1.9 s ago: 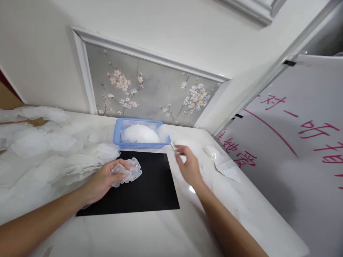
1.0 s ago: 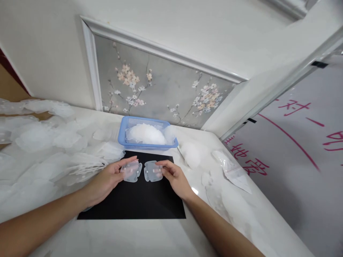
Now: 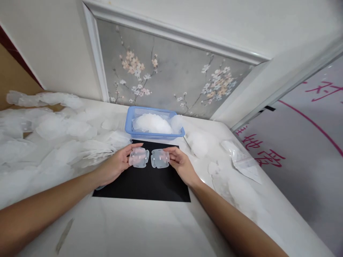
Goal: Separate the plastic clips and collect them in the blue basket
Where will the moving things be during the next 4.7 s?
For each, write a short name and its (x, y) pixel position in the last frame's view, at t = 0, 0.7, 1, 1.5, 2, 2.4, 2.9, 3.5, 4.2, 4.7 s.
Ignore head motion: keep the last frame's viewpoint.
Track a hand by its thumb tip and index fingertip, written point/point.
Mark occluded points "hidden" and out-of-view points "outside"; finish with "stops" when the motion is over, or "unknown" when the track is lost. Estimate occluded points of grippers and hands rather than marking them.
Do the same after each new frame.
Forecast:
translucent plastic clip: (160, 158) (161, 158) (159, 159) (160, 159) (160, 159) (161, 158) (162, 159) (142, 164) hidden hidden
left hand: (141, 163)/(144, 144) (140, 165)/(146, 147) (141, 166)/(146, 149) (139, 149)/(143, 150) (136, 145)/(142, 148) (135, 145)/(142, 147) (133, 144)/(141, 148) (134, 148)/(144, 153) (144, 179)/(148, 177) (140, 177)/(147, 167)
right hand: (166, 160)/(164, 152) (166, 160)/(164, 150) (164, 159)/(161, 158) (168, 152)/(164, 149) (171, 148)/(164, 148) (171, 149)/(165, 148) (171, 149)/(164, 149) (141, 157)/(146, 156) (129, 142)/(121, 136) (116, 150)/(108, 152)

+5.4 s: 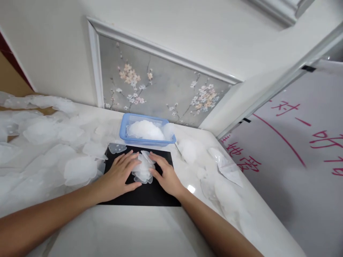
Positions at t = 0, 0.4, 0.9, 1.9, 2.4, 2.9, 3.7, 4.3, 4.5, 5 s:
translucent plastic clip: (148, 157) (158, 157) (158, 163) (158, 161) (161, 156) (162, 157) (158, 159) (158, 160) (158, 160) (156, 165)
translucent plastic clip: hidden hidden hidden (124, 170) (128, 168) (126, 166) (124, 166) (124, 164) (124, 164) (128, 161)
left hand: (140, 183)/(144, 166) (133, 173)/(138, 175) (135, 168)/(131, 167) (127, 172)/(134, 168) (131, 153)/(140, 156) (126, 149)/(136, 147) (115, 178)/(132, 155) (114, 177)/(133, 150) (115, 176)/(133, 149) (130, 163)/(134, 151)
right hand: (150, 168)/(147, 157) (163, 157)/(162, 161) (162, 162)/(161, 156) (165, 160)/(164, 156) (162, 163)/(165, 148) (162, 162)/(165, 150) (163, 165)/(162, 149) (166, 170)/(163, 150) (164, 166)/(162, 150) (163, 162)/(165, 167)

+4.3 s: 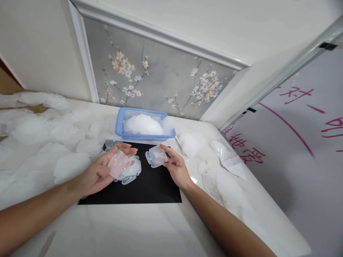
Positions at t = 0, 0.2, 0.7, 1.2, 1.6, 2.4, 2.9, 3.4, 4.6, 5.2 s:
translucent plastic clip: (156, 156) (156, 156) (154, 162) (153, 164) (153, 163) hidden hidden (173, 160) (172, 170) (170, 168)
translucent plastic clip: hidden hidden hidden hidden hidden hidden (151, 165) (153, 162) (164, 163) hidden
translucent plastic clip: (118, 163) (119, 163) (123, 160) (119, 168) (119, 167) (116, 164) (118, 154) (122, 155) (128, 157) hidden
left hand: (108, 177)/(128, 147) (110, 176)/(128, 147) (125, 162)/(129, 148) (122, 150)/(124, 157) (119, 153)/(132, 146) (124, 157)/(114, 144) (124, 152)/(121, 143) (125, 157)/(125, 144) (115, 167)/(128, 142) (126, 168)/(134, 154)
right hand: (165, 167)/(160, 146) (162, 163)/(160, 146) (160, 159)/(164, 164) (162, 158)/(159, 152) (161, 157)/(159, 152) (140, 170)/(136, 170) (162, 163)/(159, 166) (162, 159)/(162, 162) (165, 154)/(164, 154) (160, 164)/(152, 167)

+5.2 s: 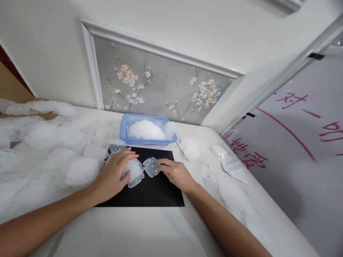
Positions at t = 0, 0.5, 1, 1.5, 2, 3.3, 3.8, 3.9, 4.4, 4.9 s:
stack of translucent plastic clips: (133, 172) (134, 171) (135, 173) (135, 164) (135, 165) (136, 171) (134, 165) stops
translucent plastic clip: (173, 172) (172, 170) (173, 176) (173, 174) (173, 175) (174, 175) (177, 176) (176, 177) (171, 176) (163, 190)
translucent plastic clip: (152, 167) (154, 166) (154, 166) (158, 161) (158, 162) (160, 162) (161, 162) (160, 162) (158, 162) (155, 174)
left hand: (131, 171)/(138, 158) (136, 179)/(139, 167) (137, 189)/(145, 170) (131, 158)/(131, 160) (133, 154)/(131, 155) (138, 168)/(139, 161) (136, 162)/(134, 155) (137, 162)/(134, 155) (137, 164)/(136, 156) (138, 163)/(138, 156)
right hand: (163, 168)/(155, 171) (164, 166)/(159, 158) (164, 167)/(160, 169) (163, 160)/(162, 157) (164, 162)/(162, 157) (166, 163)/(163, 158) (167, 165)/(164, 157) (167, 167)/(164, 157) (162, 159)/(164, 154) (151, 173)/(144, 162)

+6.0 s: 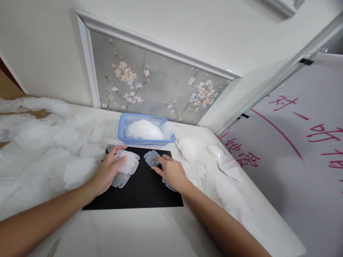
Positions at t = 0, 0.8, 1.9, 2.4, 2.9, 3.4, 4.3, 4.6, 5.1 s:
stack of translucent plastic clips: (126, 166) (125, 175) (135, 173) (137, 177) (135, 171) (136, 167) (132, 165) stops
translucent plastic clip: hidden (144, 163) (161, 162) (163, 164) (150, 125) (158, 120) stops
left hand: (130, 157)/(127, 147) (127, 177)/(137, 164) (137, 171)/(139, 157) (139, 169)/(136, 170) (135, 164)/(136, 166) (135, 169)/(136, 161) (122, 177)/(133, 150) (123, 178)/(134, 151) (132, 178)/(136, 150)
right hand: (154, 166)/(153, 161) (151, 163)/(142, 168) (169, 161)/(165, 166) (171, 163)/(166, 167) (146, 126)/(143, 125) (144, 133)/(144, 135) (165, 158)/(164, 157) (164, 158)/(164, 158) (157, 167)/(154, 167)

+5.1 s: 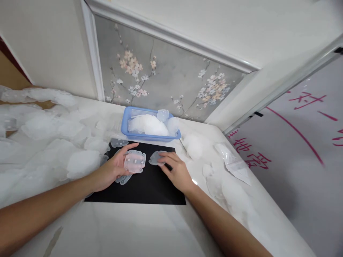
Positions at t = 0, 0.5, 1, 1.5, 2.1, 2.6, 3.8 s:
stack of translucent plastic clips: (135, 161) (135, 161) (141, 160) (138, 163) (138, 162) (139, 163) (130, 171)
left hand: (134, 173)/(138, 145) (138, 168)/(140, 148) (140, 164)/(136, 164) (138, 157)/(140, 153) (125, 177)/(141, 155) (134, 177)/(144, 153) (134, 164)/(132, 164)
right hand: (159, 164)/(156, 163) (167, 152)/(161, 150) (170, 149)/(161, 149) (162, 159)/(158, 156) (165, 158)/(160, 152) (161, 163)/(157, 149) (167, 153)/(163, 146)

